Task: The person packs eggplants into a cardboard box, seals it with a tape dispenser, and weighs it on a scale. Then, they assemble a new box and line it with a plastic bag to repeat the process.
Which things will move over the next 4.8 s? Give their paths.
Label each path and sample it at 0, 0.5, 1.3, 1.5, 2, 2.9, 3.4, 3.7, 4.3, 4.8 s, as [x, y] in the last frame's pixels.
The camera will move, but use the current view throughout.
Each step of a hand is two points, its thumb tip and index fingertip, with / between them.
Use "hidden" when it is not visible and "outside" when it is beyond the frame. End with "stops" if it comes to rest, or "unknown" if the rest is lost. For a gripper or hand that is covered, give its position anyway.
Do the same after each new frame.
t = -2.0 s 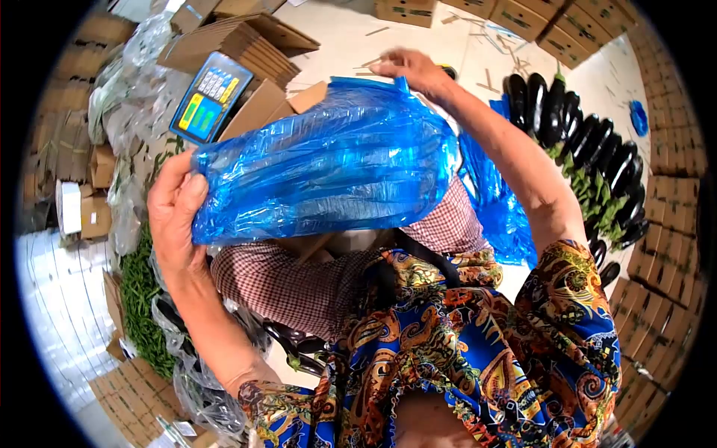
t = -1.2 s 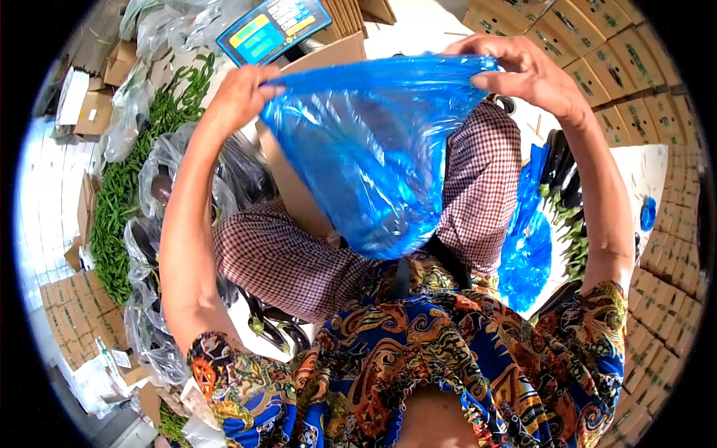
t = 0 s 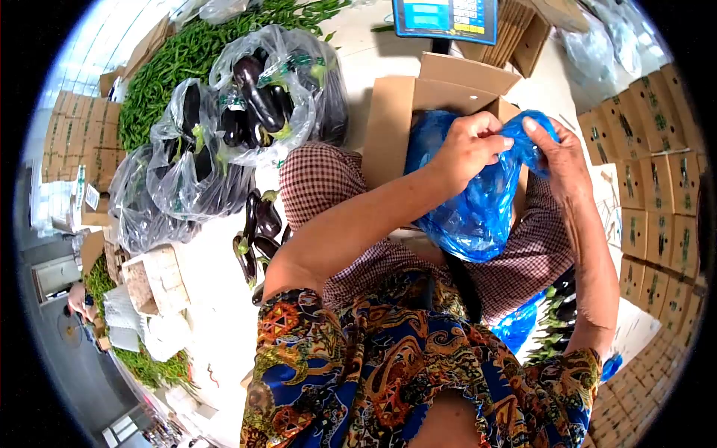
blue plastic bag: [476, 196] [503, 148] [517, 150] [525, 158] [509, 147] [523, 152] [512, 171] [505, 160] [487, 116] [455, 125]
left hand: [510, 144]/[508, 143] [518, 57]/[527, 58] [516, 145]/[517, 149] [510, 140]/[501, 153] [483, 119]/[482, 110] [459, 81]/[462, 87] [513, 110]/[521, 119] [466, 113]/[466, 121] [390, 44]/[398, 53] [370, 85]/[368, 91]
right hand: [526, 124]/[521, 124] [499, 196]/[498, 193] [530, 156]/[537, 143] [545, 155]/[539, 151] [555, 146]/[560, 160] [602, 153]/[595, 160] [533, 155]/[541, 121] [586, 143]/[581, 131] [587, 118]/[572, 117] [537, 123]/[533, 128]

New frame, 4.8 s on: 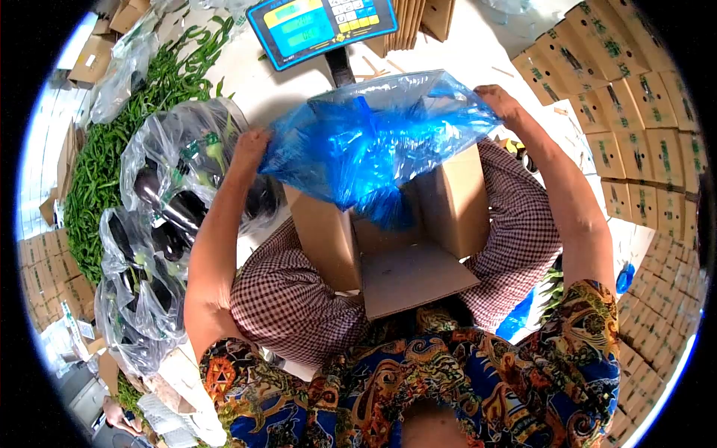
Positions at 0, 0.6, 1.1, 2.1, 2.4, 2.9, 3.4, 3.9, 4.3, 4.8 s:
blue plastic bag: [375, 140] [363, 163] [407, 191] [393, 223] [387, 224] [384, 196] [382, 198] [382, 197] [387, 185] [395, 188]
left hand: [267, 134]/[269, 139] [283, 159]/[281, 148] [390, 217]/[399, 151] [323, 331]/[324, 312] [275, 257]/[273, 227] [308, 206]/[292, 199] [339, 147]/[344, 137] [332, 149]/[335, 142] [309, 179]/[311, 163] [235, 229]/[235, 215]
right hand: [471, 97]/[467, 102] [431, 141]/[434, 128] [497, 256]/[504, 248] [514, 274]/[511, 271] [490, 215]/[495, 184] [447, 209]/[461, 170] [401, 264]/[405, 266] [420, 238]/[404, 224] [396, 202]/[383, 186] [361, 185]/[360, 175]

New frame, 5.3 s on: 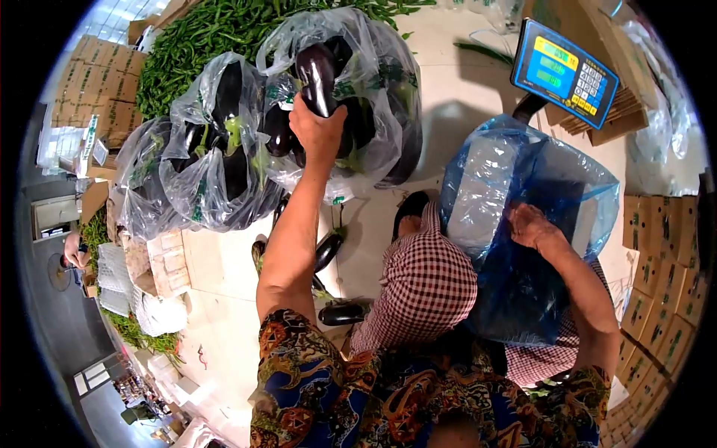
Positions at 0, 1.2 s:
blue plastic bag: [527, 224] [575, 333]
large dark purple eggplant: [317, 82] [574, 161]
left hand: [340, 107]/[302, 92] [608, 217]/[597, 156]
right hand: [511, 231]/[510, 219] [602, 258]/[572, 212]

